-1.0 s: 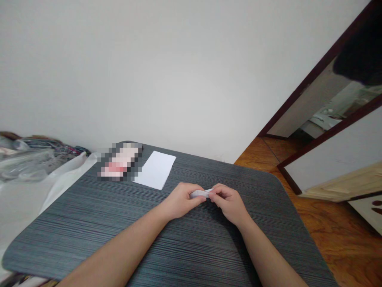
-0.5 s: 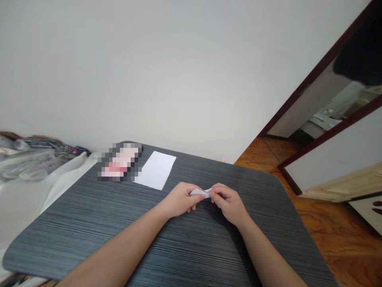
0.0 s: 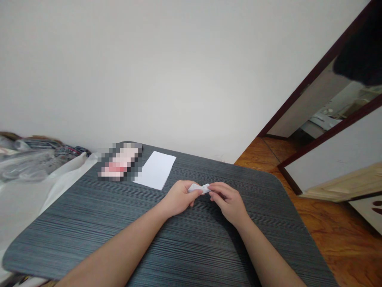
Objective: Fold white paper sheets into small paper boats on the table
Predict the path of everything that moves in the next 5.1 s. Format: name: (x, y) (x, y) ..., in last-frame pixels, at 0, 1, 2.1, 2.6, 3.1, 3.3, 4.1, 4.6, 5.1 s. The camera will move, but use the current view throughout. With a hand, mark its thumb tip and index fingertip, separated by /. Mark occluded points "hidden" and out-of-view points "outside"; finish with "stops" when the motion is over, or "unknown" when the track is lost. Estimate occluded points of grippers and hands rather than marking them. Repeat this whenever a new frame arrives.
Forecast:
right hand: (212, 194)/(207, 191) (211, 192)/(209, 198) (209, 194)/(209, 199) (209, 193)/(209, 197) (208, 195)/(208, 199) (208, 196)/(206, 199) (210, 196)/(205, 197) (212, 198)/(205, 203) (208, 197)/(207, 205)

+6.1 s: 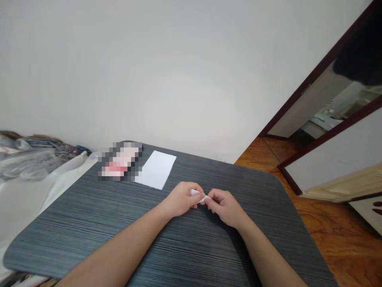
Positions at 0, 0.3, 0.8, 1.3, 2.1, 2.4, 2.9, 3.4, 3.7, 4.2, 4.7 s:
small folded white paper: (200, 196) (200, 196) (200, 202) (207, 199) (205, 196) (205, 195) (204, 191) stops
left hand: (204, 195)/(205, 200) (204, 194)/(205, 198) (203, 193)/(204, 196) (203, 192)/(205, 195) (207, 199)/(208, 189) (202, 193)/(205, 182) (202, 188)/(207, 185) (204, 191)/(205, 180) (206, 195)/(206, 186) (205, 196)/(206, 195) (206, 198)/(206, 198)
right hand: (207, 199)/(207, 206) (210, 197)/(209, 205) (214, 194)/(215, 202) (211, 195)/(209, 198) (208, 197)/(205, 190) (212, 192)/(206, 185) (214, 193)/(206, 186) (213, 195)/(205, 189) (212, 194)/(207, 186) (212, 192)/(211, 201) (211, 192)/(211, 201)

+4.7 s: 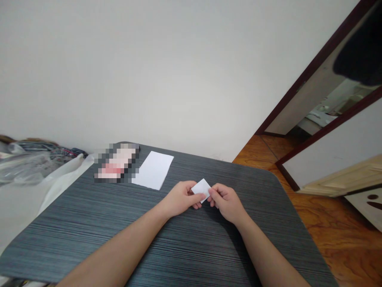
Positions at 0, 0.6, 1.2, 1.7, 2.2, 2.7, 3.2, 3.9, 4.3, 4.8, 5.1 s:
small folded white paper: (202, 190) (202, 192) (202, 196) (205, 199) (202, 193) (203, 194) (204, 192) (200, 199) (199, 200) (202, 193) (201, 196)
left hand: (205, 196)/(205, 196) (203, 198)/(204, 199) (205, 201)/(203, 203) (206, 203)/(204, 206) (205, 197)/(204, 200) (204, 189)/(204, 201) (202, 187)/(202, 200) (201, 187)/(201, 199) (201, 187)/(200, 198) (202, 188)/(201, 197) (203, 188)/(204, 196)

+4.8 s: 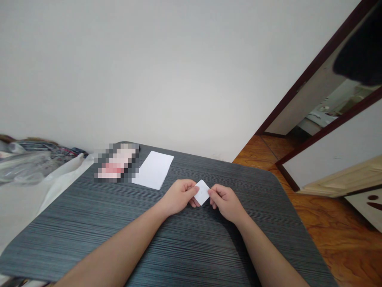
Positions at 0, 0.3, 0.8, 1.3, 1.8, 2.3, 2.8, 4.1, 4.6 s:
left hand: (202, 188)/(200, 196) (203, 188)/(203, 195) (202, 188)/(201, 196) (202, 188)/(204, 198) (206, 194)/(207, 195) (203, 191)/(205, 197) (202, 189)/(203, 197) stops
right hand: (210, 191)/(213, 201) (209, 193)/(208, 198) (207, 199)/(205, 198) (209, 191)/(209, 197) (211, 189)/(209, 191) (210, 190)/(207, 188) (209, 190)/(210, 200) stops

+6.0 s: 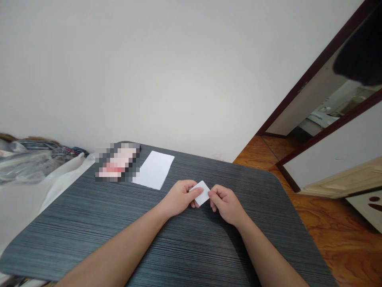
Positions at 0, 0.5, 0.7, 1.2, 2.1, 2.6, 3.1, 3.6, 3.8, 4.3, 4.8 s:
small folded white paper: (201, 193) (203, 196) (202, 200) (204, 202) (201, 199) (199, 195) (202, 192) (202, 191) stops

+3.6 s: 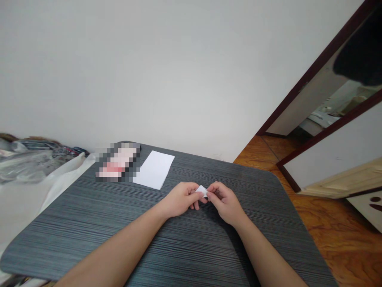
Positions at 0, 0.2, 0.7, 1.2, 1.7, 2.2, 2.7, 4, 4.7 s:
small folded white paper: (202, 191) (202, 191) (201, 192) (199, 192) (202, 190) (204, 189) (200, 191) (204, 189) (208, 196)
right hand: (209, 193)/(208, 194) (209, 193)/(208, 192) (209, 193)/(210, 204) (208, 194)/(209, 205) (209, 194)/(211, 203) (210, 191)/(213, 201) (207, 194)/(210, 204) (212, 190)/(214, 199) (211, 194)/(211, 196)

